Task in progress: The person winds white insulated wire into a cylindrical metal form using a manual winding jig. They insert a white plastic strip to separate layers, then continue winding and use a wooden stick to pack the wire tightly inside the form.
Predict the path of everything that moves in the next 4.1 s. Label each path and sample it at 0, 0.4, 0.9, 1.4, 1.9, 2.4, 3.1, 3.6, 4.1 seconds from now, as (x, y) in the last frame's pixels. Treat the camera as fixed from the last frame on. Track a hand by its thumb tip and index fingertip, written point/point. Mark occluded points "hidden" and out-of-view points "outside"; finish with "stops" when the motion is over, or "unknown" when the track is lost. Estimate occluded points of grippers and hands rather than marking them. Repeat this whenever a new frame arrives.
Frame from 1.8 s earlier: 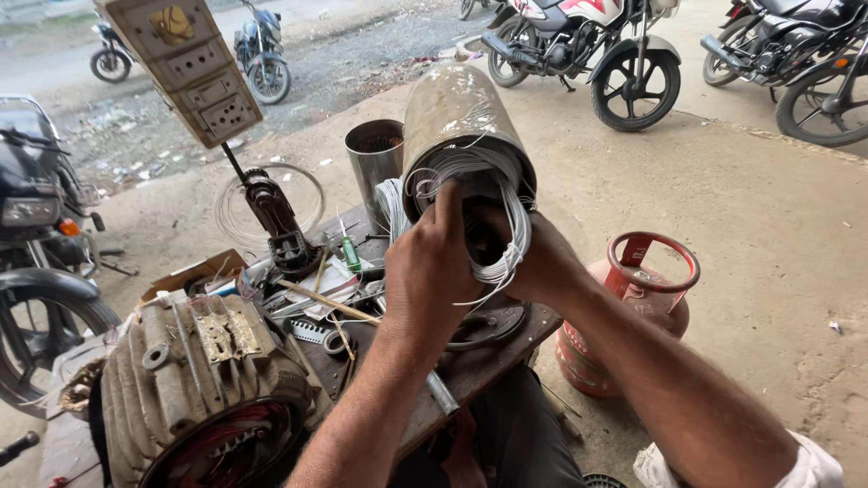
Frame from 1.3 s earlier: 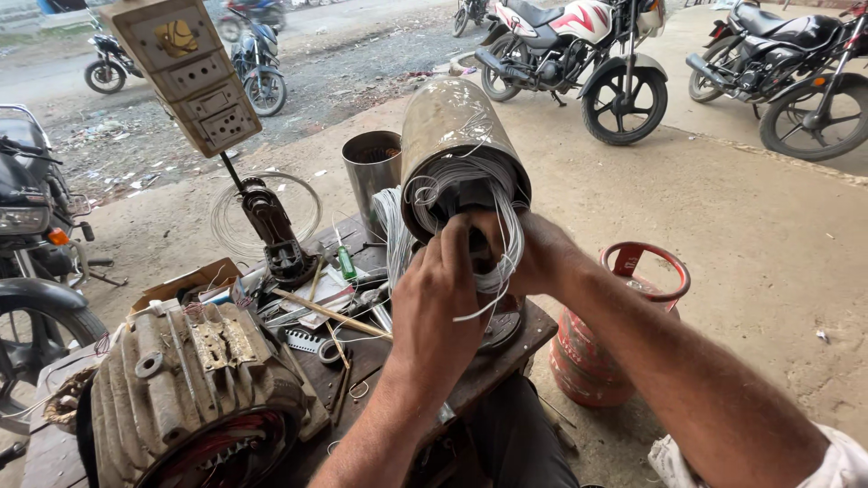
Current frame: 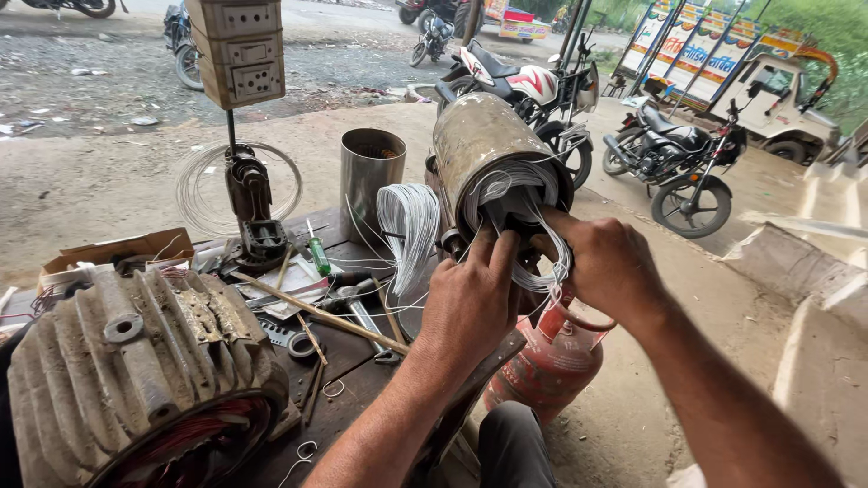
white wire coil with twisted ends: (529, 230) (524, 231) (543, 252) (543, 262) (555, 228) (546, 233) (521, 219) (505, 202) (509, 199)
left hand: (516, 282)/(507, 232) (510, 286)/(508, 231) (516, 300)/(515, 249) (517, 278)/(515, 245) (576, 305)/(541, 229) (579, 301)/(526, 230) (543, 284)/(513, 227) (517, 281)/(504, 225) (531, 274)/(506, 226)
right hand: (548, 249)/(534, 213) (566, 257)/(535, 207) (586, 295)/(571, 230) (567, 286)/(562, 232) (580, 261)/(556, 208) (574, 248)/(575, 221) (569, 245)/(544, 212) (545, 229)/(539, 220) (559, 244)/(527, 218)

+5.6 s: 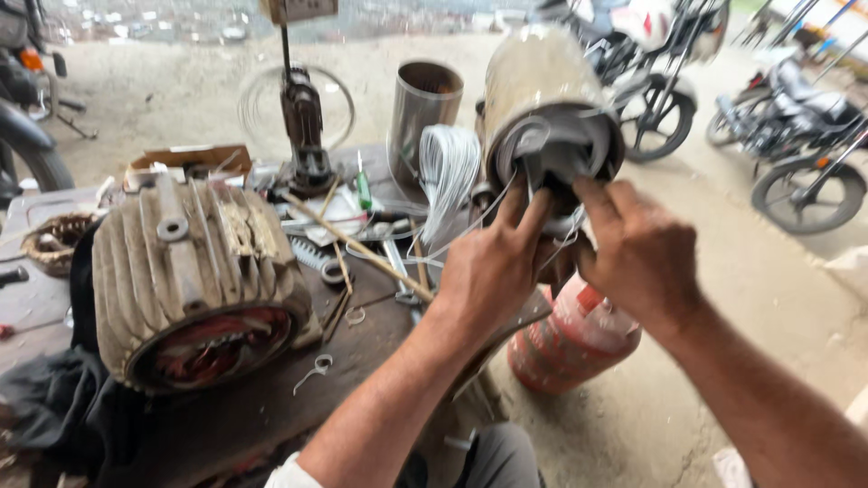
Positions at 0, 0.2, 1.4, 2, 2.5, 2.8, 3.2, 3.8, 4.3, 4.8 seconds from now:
white wire coil with twisted ends: (553, 156) (553, 151) (538, 164) (546, 157) (552, 152) (555, 149) (557, 150) (538, 150) stops
left hand: (557, 244)/(543, 187) (562, 238)/(546, 184) (543, 232)/(537, 182) (555, 273)/(546, 276) (531, 235)/(528, 191) (528, 244)/(529, 174) (519, 255)/(531, 180) (500, 243)/(514, 187) (500, 245)/(506, 175) (495, 250)/(502, 160)
right hand: (580, 240)/(580, 181) (589, 229)/(586, 167) (442, 255)/(441, 217) (436, 256)/(438, 215) (516, 227)/(519, 177) (583, 218)/(583, 177) (580, 199)/(587, 177) (561, 191)/(556, 194) (532, 229)/(554, 174) (541, 234)/(525, 184)

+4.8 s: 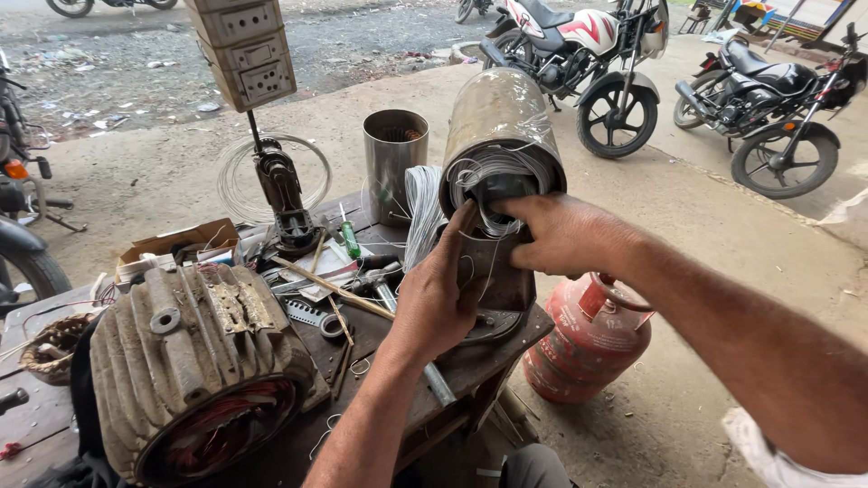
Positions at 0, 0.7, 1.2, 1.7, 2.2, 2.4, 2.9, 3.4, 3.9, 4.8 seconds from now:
white wire coil with twisted ends: (499, 180) (498, 182) (496, 181) (492, 185) (495, 187) (497, 185) (497, 183) (535, 180) (543, 173) (553, 183)
left hand: (478, 281)/(466, 198) (468, 292)/(484, 209) (470, 289)/(496, 213) (454, 296)/(488, 212) (469, 267)/(480, 196) (480, 247)/(477, 198) (470, 279)/(484, 236) (526, 276)/(541, 255) (529, 262)/(532, 235) (552, 303)/(540, 273)
right hand: (519, 257)/(496, 211) (514, 252)/(512, 200) (524, 241)/(514, 195) (503, 240)/(523, 212) (517, 248)/(510, 230) (524, 235)/(512, 224) (512, 226)/(505, 213) (571, 221)/(567, 210) (568, 212)/(551, 199) (587, 218)/(580, 212)

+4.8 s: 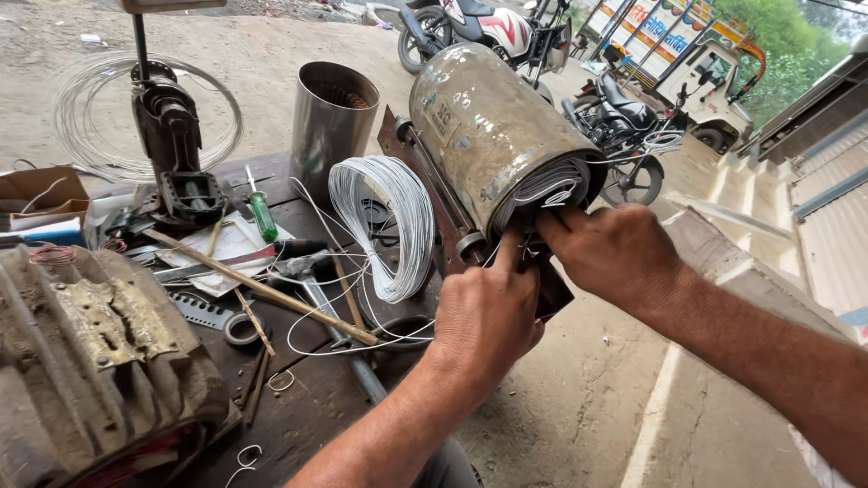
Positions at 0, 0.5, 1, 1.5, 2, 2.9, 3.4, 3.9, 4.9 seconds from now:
cylindrical metal motor housing: (502, 136) (502, 136) (502, 136) (502, 136) (502, 136) (501, 136) (537, 176) (507, 143) (507, 143)
rusty swivel winding jig: (468, 247) (468, 247) (468, 247) (468, 247) (468, 247) (513, 268) (501, 257) (473, 247) (473, 247)
white wire coil with twisted ends: (545, 192) (542, 179) (547, 189) (539, 175) (546, 185) (422, 151) stops
looped white wire bundle: (384, 224) (384, 224) (384, 224) (384, 224) (384, 224) (384, 224) (477, 276) (485, 272) (485, 272)
long flat wooden stick: (262, 286) (262, 286) (262, 286) (262, 286) (262, 286) (262, 286) (262, 286) (277, 297) (483, 473)
left hand: (526, 318)/(517, 285) (516, 282)/(517, 276) (512, 305)/(511, 299) (510, 293)/(509, 286) (504, 308)/(506, 305) (493, 330)/(504, 304) (281, 349)/(274, 303) (320, 343)/(338, 298) outside
right hand: (563, 231)/(557, 225) (557, 228)/(549, 221) (566, 220)/(553, 223) (553, 215)/(537, 207) (553, 217)/(537, 212) (531, 274)/(533, 263) (640, 258)/(642, 260) (492, 450)/(490, 444) outside/(438, 455)

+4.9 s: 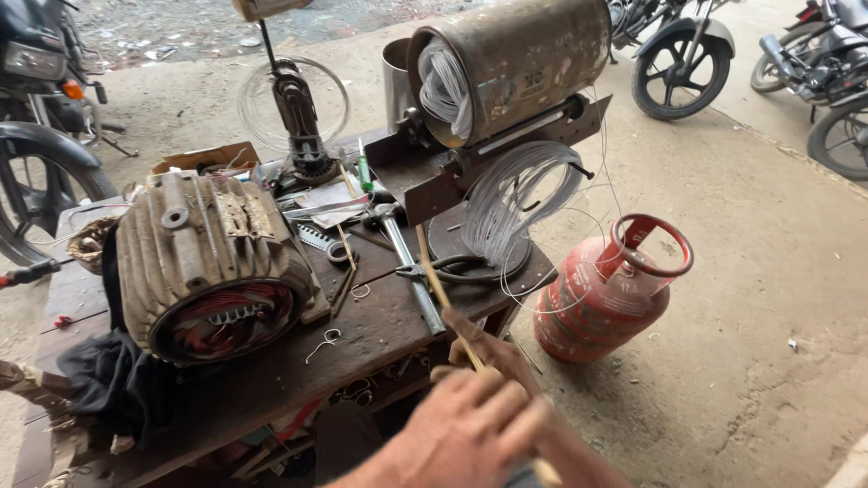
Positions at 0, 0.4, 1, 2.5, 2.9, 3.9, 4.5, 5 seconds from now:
rusty swivel winding jig: (481, 165) (488, 151) (482, 190) (492, 221) (497, 220) (527, 204) stops
white wire coil with twisted ends: (442, 84) (442, 84) (442, 84) (501, 94) (504, 92) (515, 100) (527, 107) (526, 105)
looped white wire bundle: (522, 197) (522, 197) (563, 182) (556, 179) stops
long flat wooden stick: (472, 352) (590, 349) (667, 292) (584, 300) (587, 305) (694, 266) (677, 197) (684, 174)
left hand: (523, 438)/(541, 406) (431, 217)/(400, 159) (535, 272)/(534, 208) (506, 155)/(502, 130) (520, 149)/(509, 143) (514, 194)/(535, 165) (536, 182)/(544, 162) (531, 181)/(540, 164)
right hand: (444, 381)/(440, 335) (591, 352)/(580, 346) (662, 284)/(657, 264) (598, 316)/(590, 300) (603, 322)/(593, 303) (830, 370)/(780, 324) (602, 88)/(580, 94) (590, 50)/(562, 83)

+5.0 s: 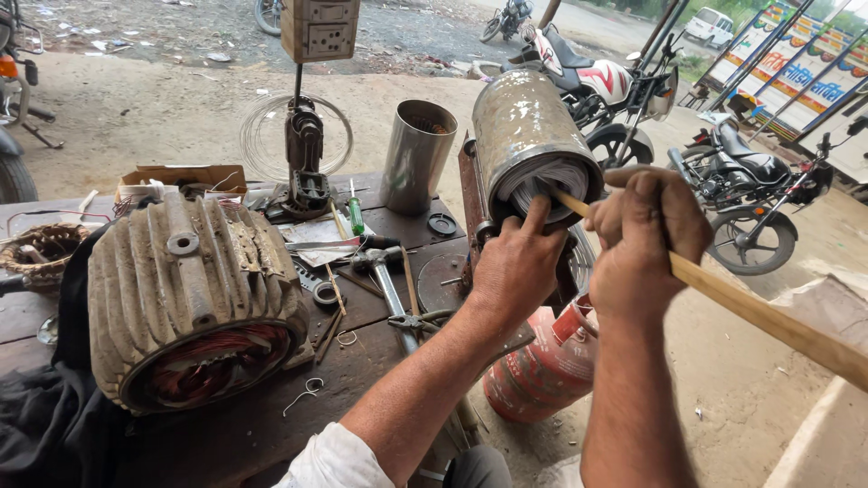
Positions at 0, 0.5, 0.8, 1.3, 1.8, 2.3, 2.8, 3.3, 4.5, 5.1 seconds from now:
long flat wooden stick: (705, 282) (748, 367) (749, 305) (710, 310) (720, 303) (726, 320) (725, 332) (681, 318) (672, 302) (660, 353)
left hand: (544, 257)/(553, 243) (532, 246)/(544, 242) (536, 228)/(541, 229) (531, 252)/(539, 245) (535, 255)/(545, 249) (541, 248)/(548, 250) (536, 249)/(548, 241) (541, 243)/(548, 236) (540, 236)/(546, 232) (531, 231)/(539, 233)
right hand: (648, 174)/(613, 191) (615, 232)/(587, 224) (674, 202)/(632, 201) (643, 201)/(607, 207) (623, 185)/(593, 206) (636, 188)/(605, 191) (632, 194)/(601, 206) (616, 184)/(592, 183) (596, 192)/(592, 179) (616, 264)/(602, 249)

